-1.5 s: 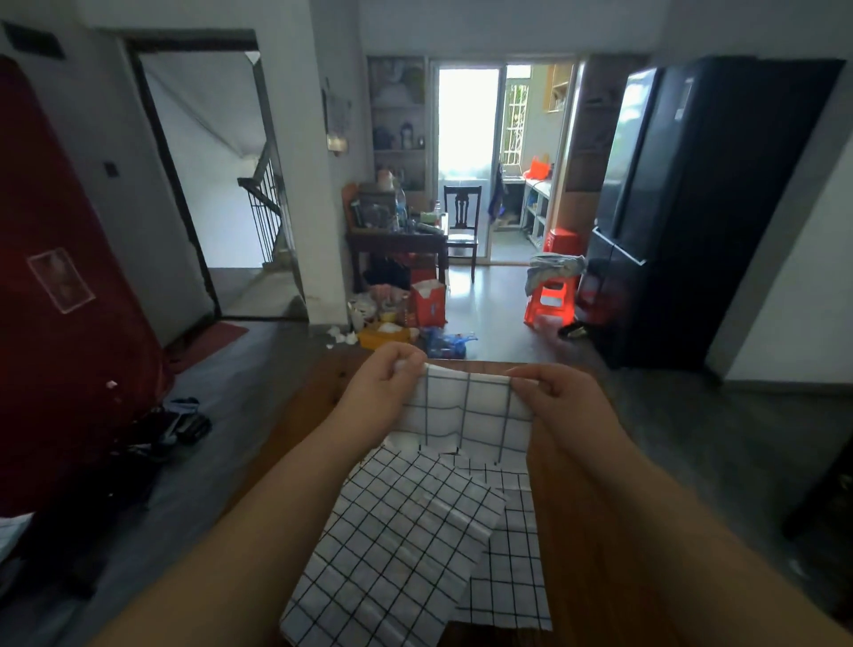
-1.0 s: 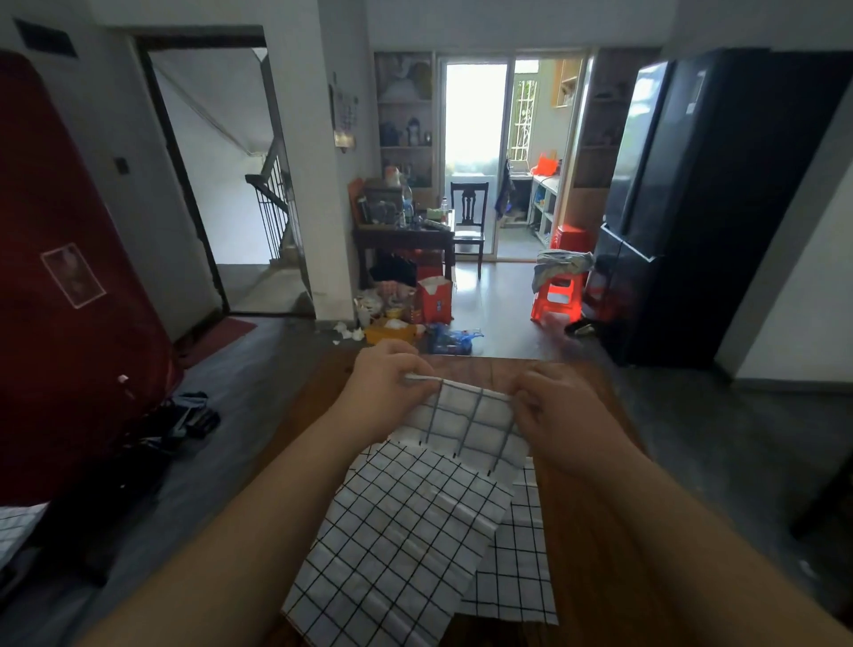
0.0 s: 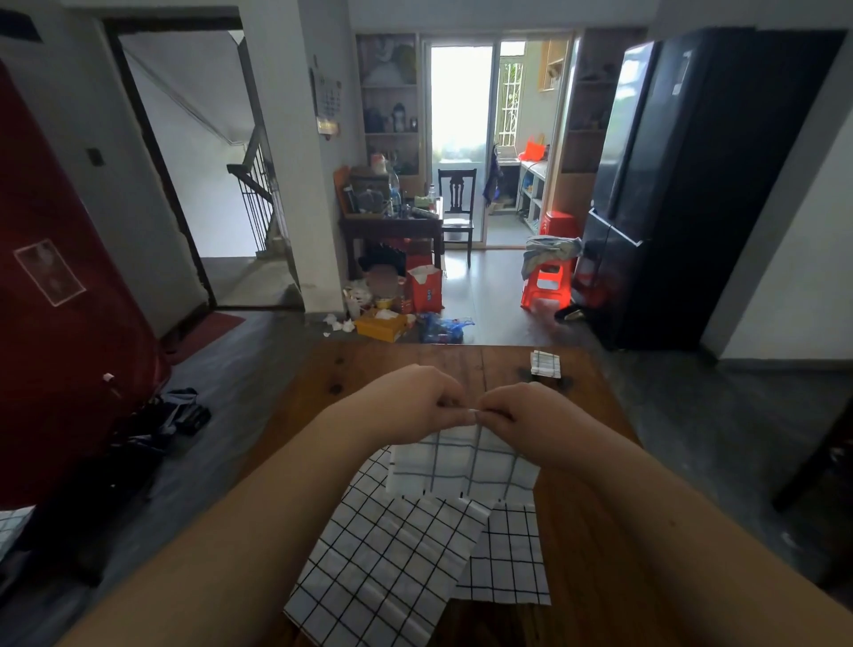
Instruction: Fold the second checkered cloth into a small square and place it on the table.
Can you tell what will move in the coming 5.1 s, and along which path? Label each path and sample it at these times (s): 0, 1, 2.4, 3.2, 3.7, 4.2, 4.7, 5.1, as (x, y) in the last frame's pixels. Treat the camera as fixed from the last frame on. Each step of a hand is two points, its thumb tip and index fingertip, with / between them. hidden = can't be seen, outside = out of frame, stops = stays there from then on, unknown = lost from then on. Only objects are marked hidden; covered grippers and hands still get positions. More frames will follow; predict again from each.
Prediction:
white cloth with blue-grey checks: (465, 460) (462, 458) (447, 436) (459, 427) (441, 456) (437, 464) (392, 491) (436, 568)
left hand: (476, 415)/(456, 421) (409, 399)/(410, 409) (422, 424)/(429, 435) (412, 415)/(437, 412) (422, 415)/(430, 413) (424, 415)/(419, 426) (386, 422)/(389, 442) (441, 492)/(433, 515)
right hand: (473, 414)/(490, 432) (477, 415)/(489, 435) (466, 443)/(457, 438) (498, 426)/(479, 414) (496, 419)/(485, 422) (441, 417)/(441, 436) (400, 448)/(399, 463) (491, 571)/(481, 575)

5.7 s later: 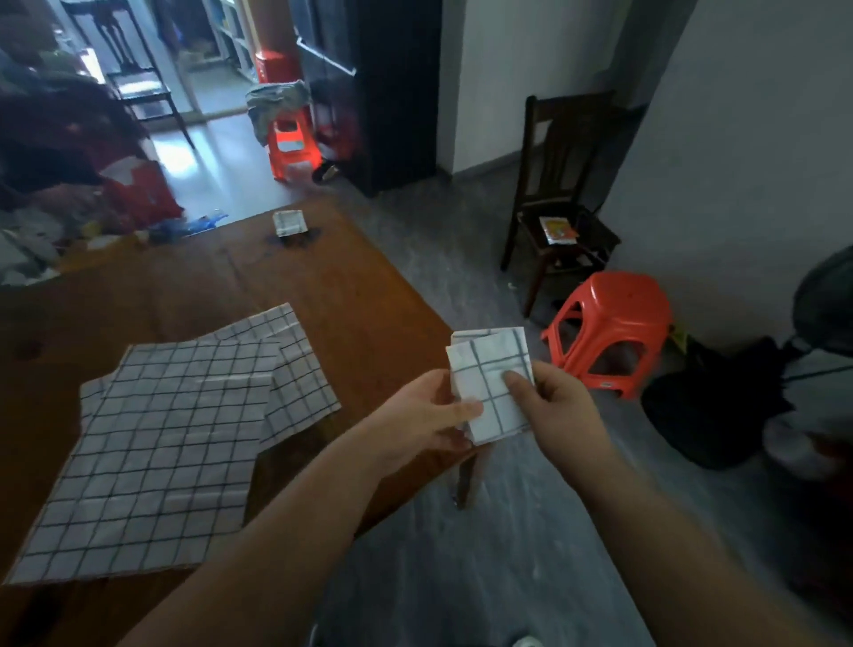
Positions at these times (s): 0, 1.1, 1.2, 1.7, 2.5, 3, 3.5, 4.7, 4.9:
white cloth with blue-grey checks: (492, 384) (701, 279) (686, 250) (557, 196) (415, 124) (335, 109) (282, 98) (234, 228) (228, 237)
left hand: (481, 405)/(477, 383) (678, 275)/(672, 288) (661, 249)/(661, 259) (549, 199)/(536, 192) (419, 129)/(403, 111) (327, 105)/(324, 107) (280, 94)/(278, 97) (243, 219)/(248, 221) (235, 227)/(239, 226)
right hand: (508, 378)/(498, 379) (722, 282)/(711, 283) (695, 261)/(688, 259) (570, 203)/(564, 205) (430, 120)/(418, 107) (346, 99)/(335, 86) (286, 90)/(283, 90) (220, 222)/(218, 225) (209, 233)/(209, 234)

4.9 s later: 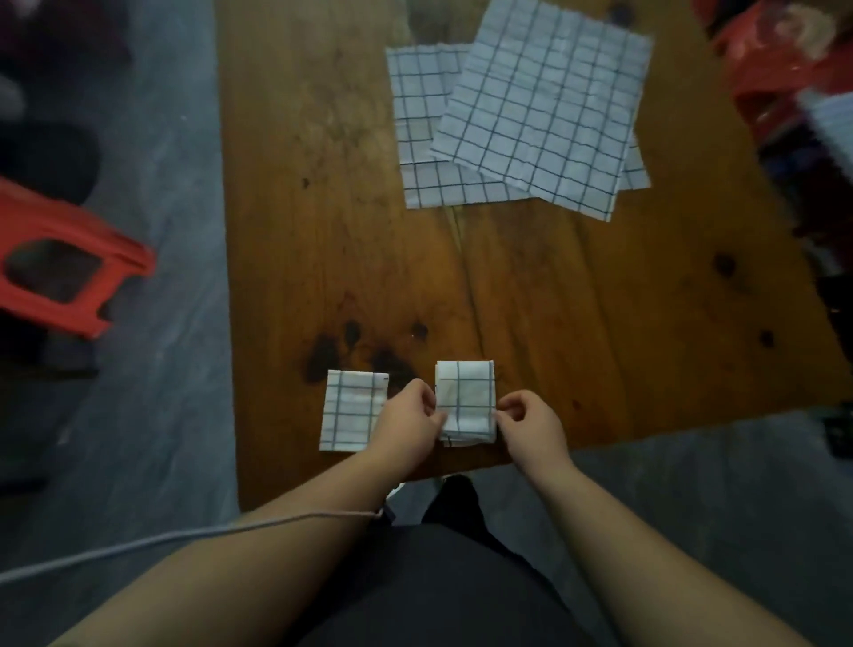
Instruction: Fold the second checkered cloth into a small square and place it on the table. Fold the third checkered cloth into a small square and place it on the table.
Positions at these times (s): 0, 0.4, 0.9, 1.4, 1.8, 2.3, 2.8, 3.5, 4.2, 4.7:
left hand: (447, 408)/(439, 403) (464, 413)/(450, 400) (311, 417)/(280, 376) outside outside outside outside outside outside outside
right hand: (497, 407)/(498, 401) (503, 405)/(502, 394) (369, 399)/(357, 353) outside outside outside outside outside outside outside

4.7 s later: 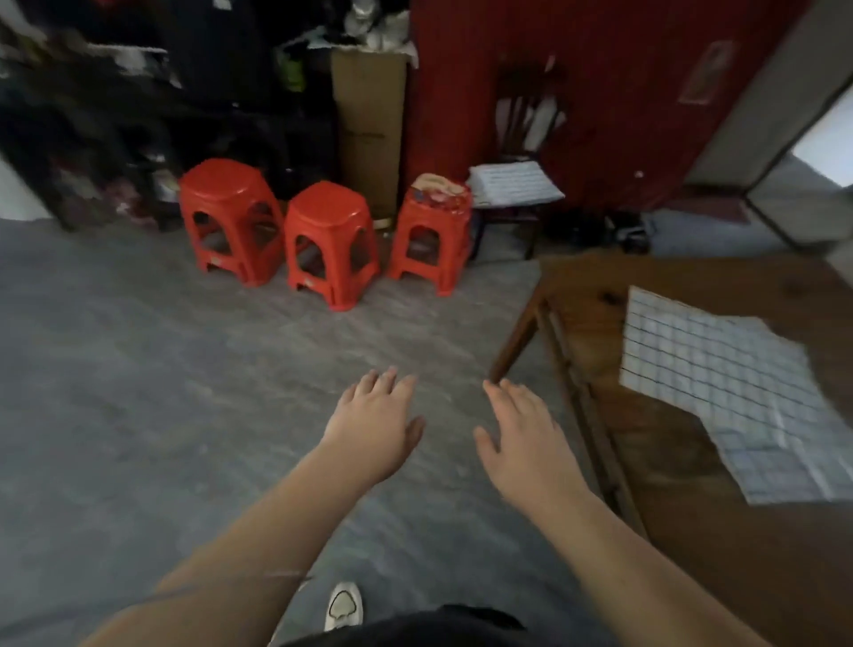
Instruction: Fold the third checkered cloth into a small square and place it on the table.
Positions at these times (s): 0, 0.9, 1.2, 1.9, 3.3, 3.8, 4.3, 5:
white cloth with black checks: (713, 367) (713, 367) (713, 367) (678, 365) (650, 378) (645, 395) (653, 383) (650, 384)
left hand: (425, 414)/(412, 368) (646, 319)/(653, 300) (641, 312)/(652, 305) (603, 334)/(640, 341) (651, 299)/(656, 309) (668, 312)/(685, 319) (661, 320)/(685, 325) (616, 357)/(640, 364)
right hand: (478, 423)/(491, 376) (670, 351)/(688, 339) (639, 352)/(660, 344) (629, 384)/(632, 376) (727, 384)/(720, 386) (738, 403)/(732, 403) (697, 397)/(713, 394) (643, 409)/(645, 409)

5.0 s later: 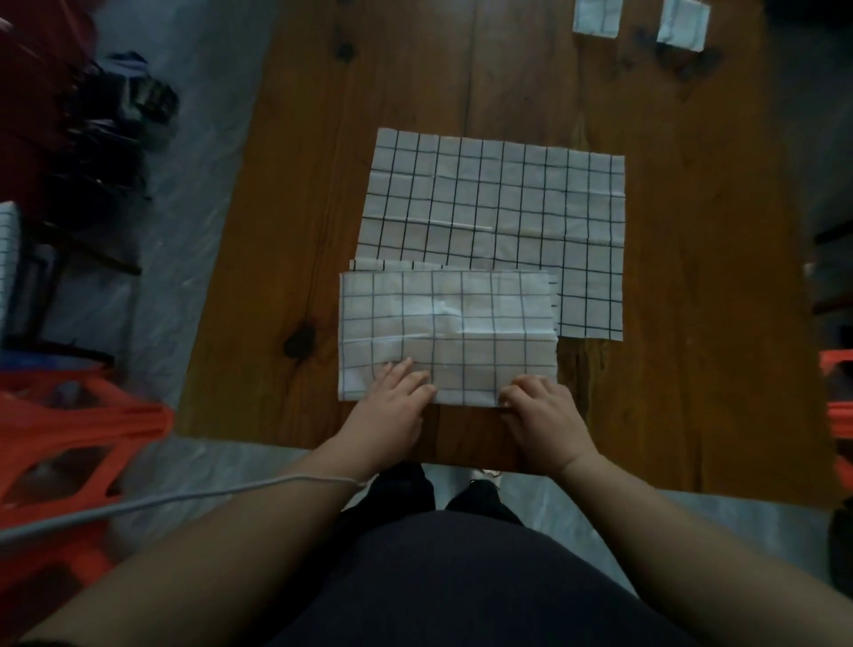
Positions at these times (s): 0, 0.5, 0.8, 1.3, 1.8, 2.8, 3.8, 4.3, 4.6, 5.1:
white cloth with black checks: (448, 336) (464, 343) (496, 346) (644, 279) outside outside outside outside outside outside
left hand: (422, 411)/(438, 374) (449, 406)/(451, 388) (486, 366)/(487, 358) (729, 230)/(688, 227) unknown
right hand: (505, 412)/(500, 399) (530, 398)/(528, 404) (591, 374)/(580, 365) (803, 200)/(783, 223) unknown

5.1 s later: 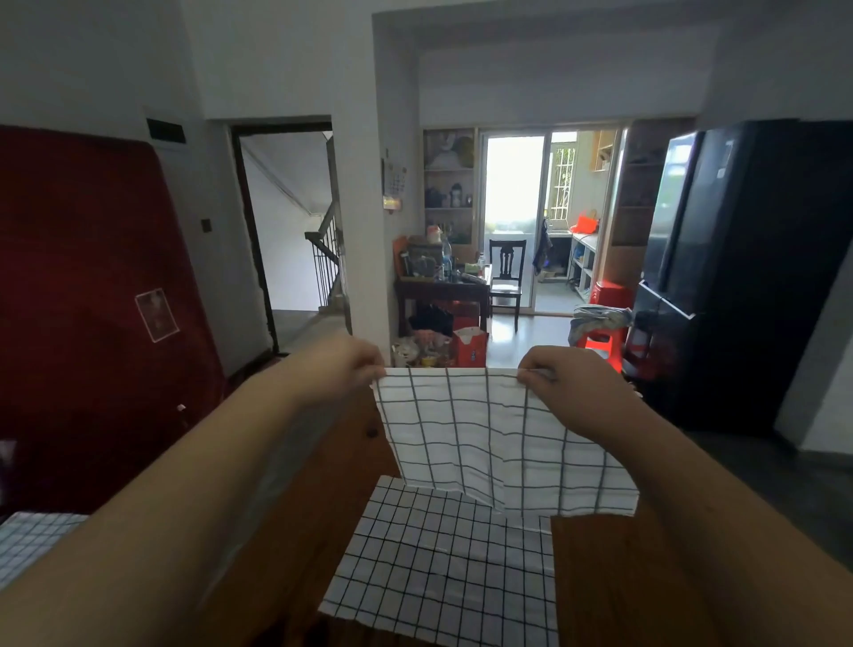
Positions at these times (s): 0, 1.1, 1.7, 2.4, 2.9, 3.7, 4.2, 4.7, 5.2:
white cloth with black checks: (500, 440) (490, 501) (470, 445) (466, 452) (472, 468) (459, 443) (483, 479) (498, 466) (511, 474)
left hand: (385, 372)/(387, 375) (511, 427)/(506, 422) (461, 404)/(481, 408) (452, 371)/(464, 364) (429, 382)/(440, 377) (450, 374)/(464, 381) (474, 394)/(494, 400) (490, 387)/(489, 401) (477, 424)/(482, 430)
right hand: (519, 371)/(520, 381) (522, 398)/(522, 404) (494, 430)/(497, 444) (542, 433)/(537, 445) (552, 414)/(540, 401) (543, 404)/(538, 393) (504, 405)/(504, 416) (511, 402)/(507, 411) (534, 395)/(529, 401)

